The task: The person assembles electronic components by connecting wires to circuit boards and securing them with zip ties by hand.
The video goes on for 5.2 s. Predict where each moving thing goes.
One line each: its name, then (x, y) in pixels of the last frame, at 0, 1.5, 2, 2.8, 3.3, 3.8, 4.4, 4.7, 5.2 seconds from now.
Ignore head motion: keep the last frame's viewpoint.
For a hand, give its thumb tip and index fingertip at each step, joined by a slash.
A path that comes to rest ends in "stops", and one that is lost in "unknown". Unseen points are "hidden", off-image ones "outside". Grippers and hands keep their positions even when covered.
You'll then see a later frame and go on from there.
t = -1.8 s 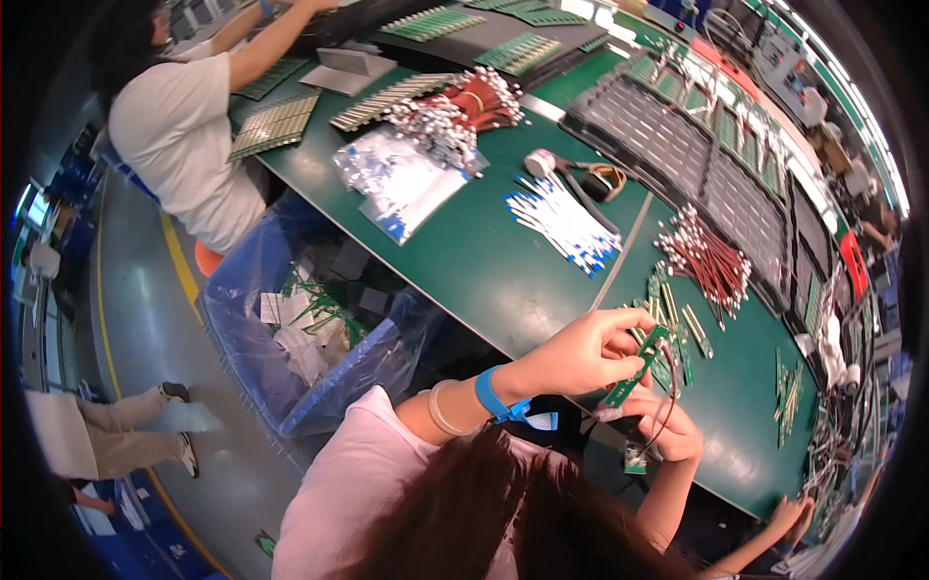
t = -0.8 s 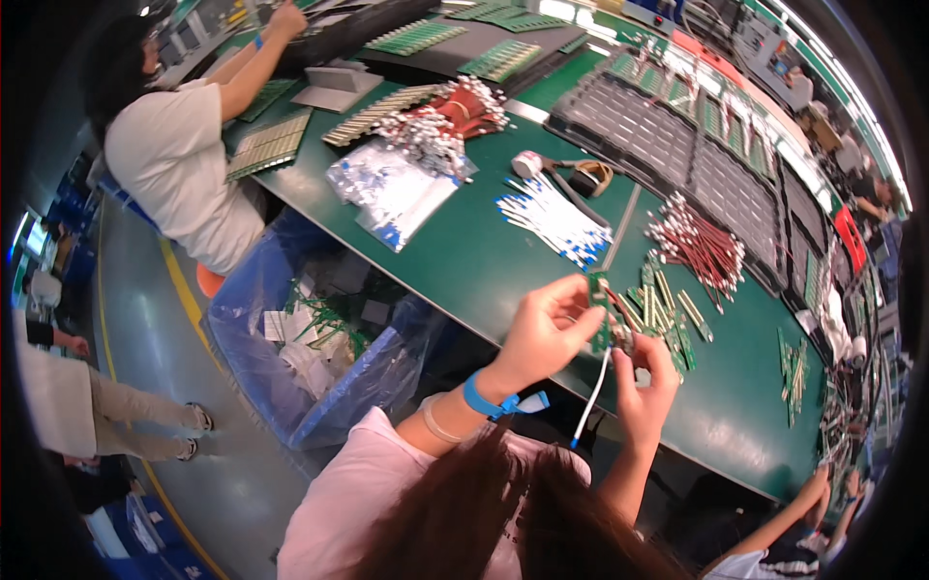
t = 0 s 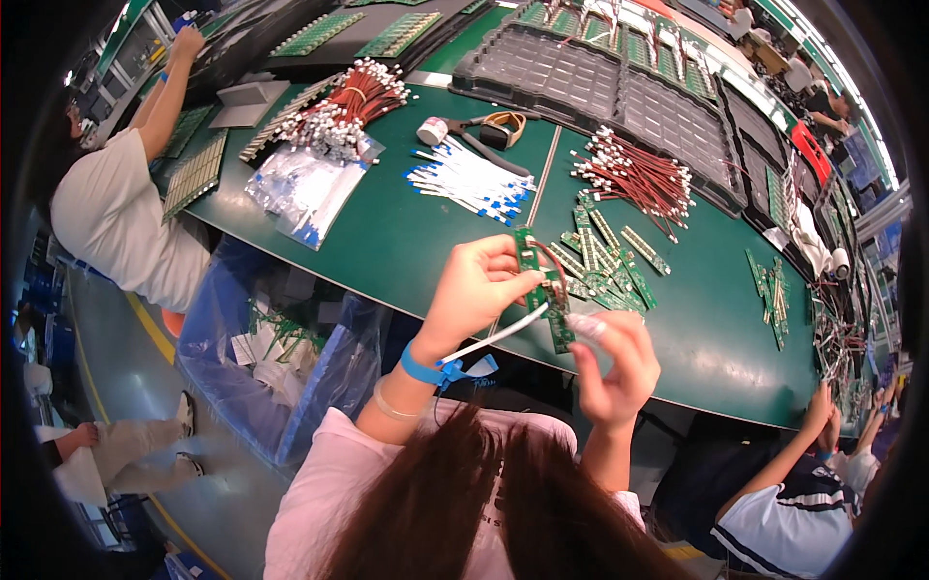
pair of narrow green circuit boards joined by wires: (540, 281) (509, 276) (520, 295) (519, 298) (524, 301) (525, 306) (548, 297) (652, 310) (779, 346)
left hand: (540, 275)/(540, 262) (496, 273)/(509, 258) (514, 302)/(523, 281) (511, 308)/(522, 282) (514, 308)/(523, 283) (516, 312)/(526, 289) (533, 274)/(544, 270) (619, 293)/(623, 287) (612, 263)/(607, 260)
right hand: (571, 339)/(587, 315) (525, 316)/(526, 307) (536, 313)/(545, 310) (538, 314)/(544, 308) (541, 316)/(545, 308) (542, 317)/(547, 312) (606, 306)/(633, 282) (703, 320)/(705, 311) (764, 280)/(771, 273)

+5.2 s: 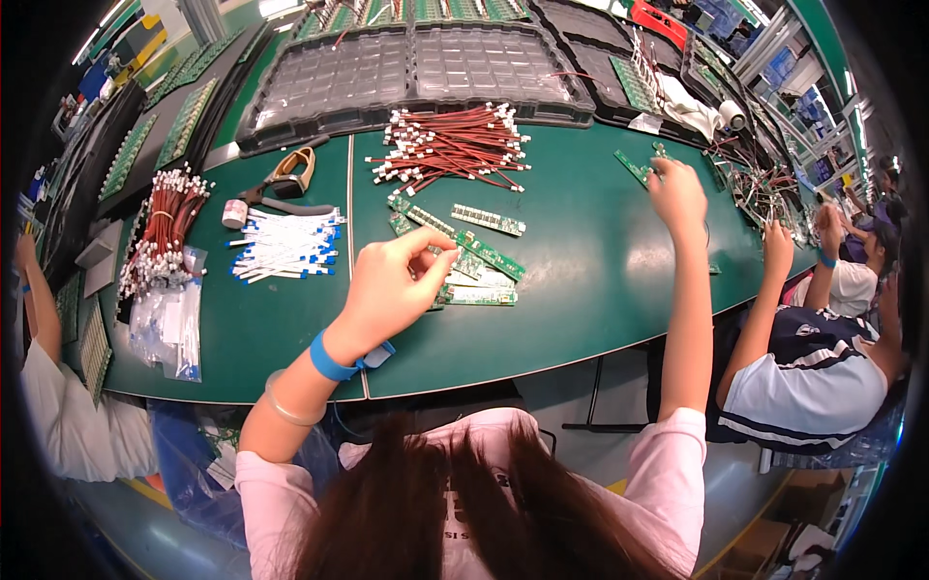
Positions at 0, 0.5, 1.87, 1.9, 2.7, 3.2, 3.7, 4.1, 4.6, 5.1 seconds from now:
green circuit board panel with red wires and ribbon cables: (634, 83) (634, 83) (648, 65) (651, 67) (250, 165) (225, 177) (264, 176) (315, 216) (309, 248) (395, 190)
left hand: (451, 257)/(448, 254) (456, 290)/(456, 288) (448, 300)/(459, 285) (447, 300)/(458, 284) (203, 175)/(216, 156) (189, 196)/(200, 178) (254, 212)/(266, 187) (340, 232)/(358, 197) (434, 279)/(444, 265) (491, 264)/(506, 222)
right hand: (652, 175)/(657, 164) (629, 160)/(627, 152) (685, 38)/(685, 41) (689, 28)/(690, 32) outside (573, 74)/(572, 79) (396, 167)/(400, 192) (461, 210)/(445, 233) (461, 263)/(475, 292) (523, 235)/(514, 256)

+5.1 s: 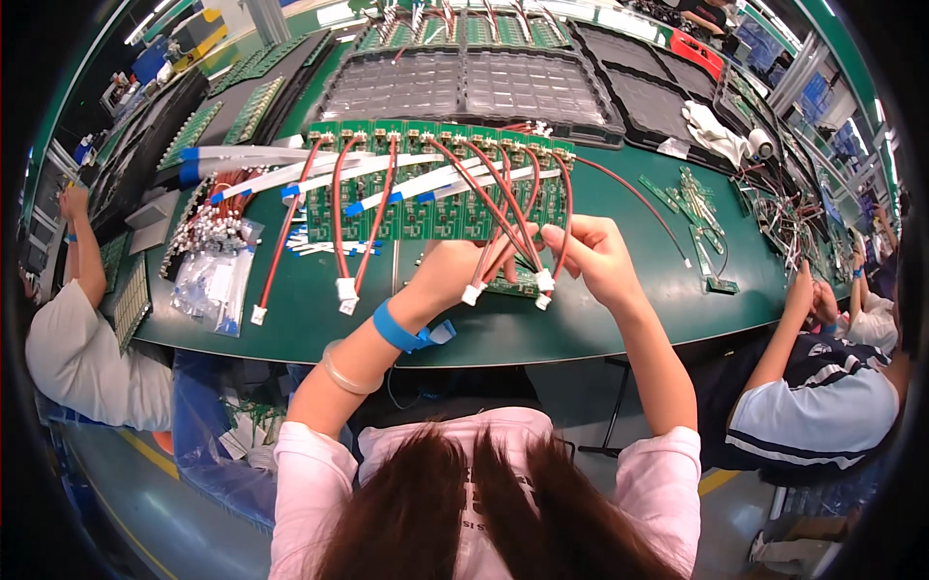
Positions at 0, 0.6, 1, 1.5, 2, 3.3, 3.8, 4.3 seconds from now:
green circuit board panel with red wires and ribbon cables: (440, 184) (485, 175) (494, 175) (503, 171) (519, 158) (516, 163) (535, 160) (528, 161)
left hand: (516, 256)/(533, 222) (557, 224)/(558, 240) (557, 221)/(549, 247) (571, 227)/(563, 238) (583, 196)/(574, 235) (577, 190)/(569, 227) (585, 178)/(569, 230) (586, 200)/(570, 237)
right hand: (545, 232)/(537, 251) (574, 227)/(583, 253) (577, 227)/(586, 252) (584, 217)/(603, 247) (608, 217)/(628, 244) (599, 204)/(607, 236) (611, 181)/(606, 195) (589, 206)/(588, 229)

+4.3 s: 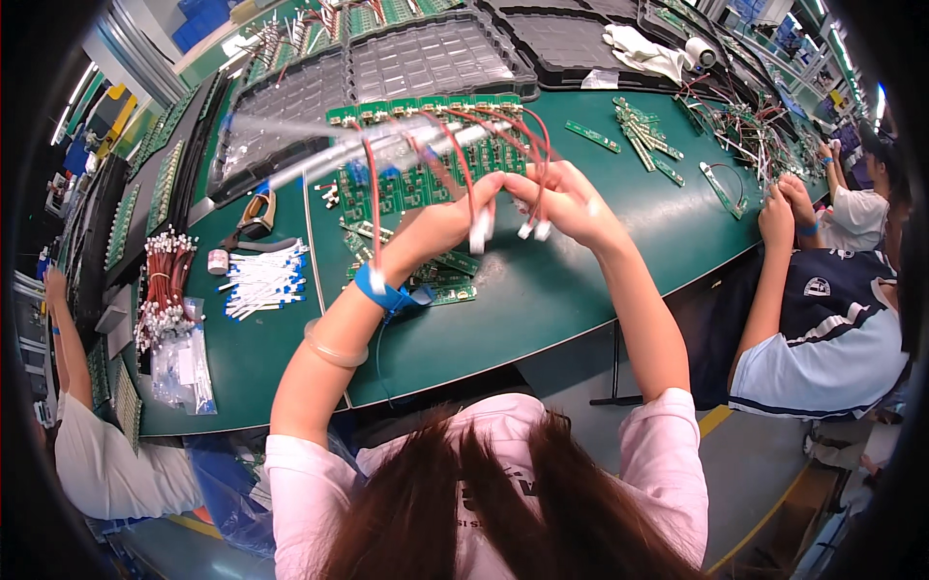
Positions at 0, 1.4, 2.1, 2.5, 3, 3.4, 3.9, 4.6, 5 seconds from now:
green circuit board panel with red wires and ribbon cables: (425, 154) (490, 170) (448, 106) (425, 131) (405, 138) (419, 134) (452, 140) (455, 126) (449, 130)
left hand: (503, 178)/(497, 221) (500, 186)/(497, 184) (492, 135)/(486, 193) (484, 187)/(463, 240) (452, 156)/(460, 204) (474, 154)/(472, 209) (485, 160)/(487, 206) (463, 146)/(473, 187) (476, 157)/(483, 197)
right hand: (508, 183)/(516, 207) (515, 168)/(517, 176) (533, 153)/(549, 189) (472, 160)/(465, 164) (505, 137)/(504, 149) (481, 177)/(491, 203) (497, 179)/(513, 200) (482, 174)/(476, 190) (504, 167)/(509, 191)

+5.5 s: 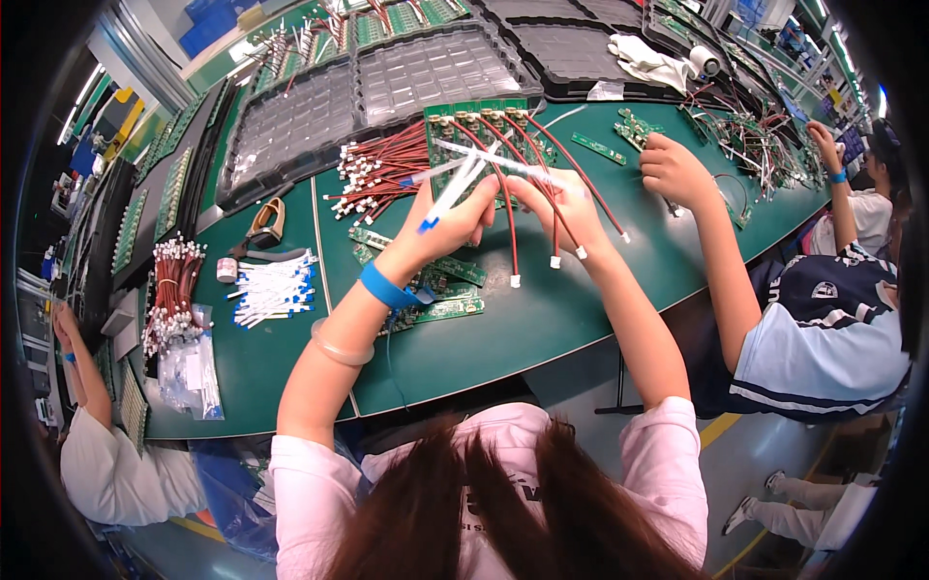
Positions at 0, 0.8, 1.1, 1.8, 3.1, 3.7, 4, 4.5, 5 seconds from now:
green circuit board panel with red wires and ribbon cables: (476, 148) (479, 142) (482, 129) (467, 146) (516, 158) hidden hidden hidden hidden
left hand: (500, 184)/(497, 204) (477, 165)/(484, 203) (495, 165)/(490, 208) (471, 151)/(484, 194) (522, 166)/(507, 213) (418, 295)/(431, 258) (391, 344)/(393, 299) (510, 578)/(549, 559) (499, 575)/(525, 562)
right hand: (506, 182)/(513, 195) (508, 170)/(511, 191) (507, 174)/(520, 202) (530, 167)/(552, 168) (528, 178)/(549, 209) (574, 207)/(590, 184) (540, 155)/(547, 149) (512, 107)/(513, 99) (568, 6)/(560, 6)

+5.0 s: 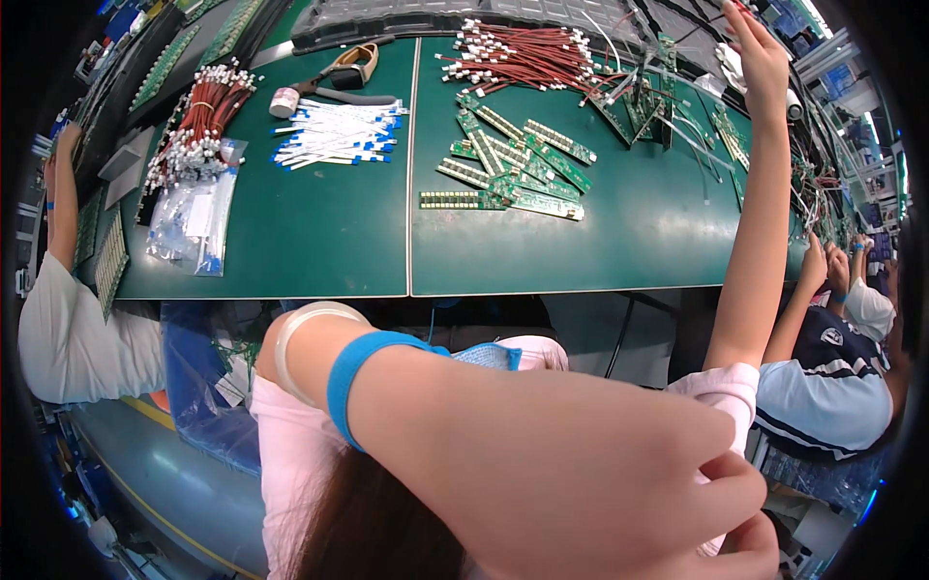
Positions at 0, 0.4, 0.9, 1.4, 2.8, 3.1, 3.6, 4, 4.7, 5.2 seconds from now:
narrow green circuit board with wire and ribbon cable: hidden hidden (624, 208) (610, 218) (603, 249) (611, 246) (610, 258) (609, 268) (618, 263) (623, 260)
narrow green LED circuit board: hidden hidden hidden (477, 117) (581, 204) (576, 214) (574, 220) (582, 230) (561, 250) (565, 243)
left hand: (657, 487)/(683, 469) (632, 465)/(650, 456) (480, 151)/(450, 158) (485, 112)/(471, 118) (568, 222)/(572, 199) (563, 231)/(568, 191) (554, 244)/(569, 199) (559, 256)/(580, 207) (559, 247)/(555, 205) (564, 246)/(573, 199)
right hand: (735, 11)/(724, 7) (813, 20)/(793, 1) (657, 171)/(647, 170) (626, 188)/(618, 190) (605, 208)/(614, 205) (607, 225)/(623, 226) (612, 228)/(627, 238) (612, 241)/(628, 249) (582, 241)/(588, 230) (693, 216)/(689, 189)

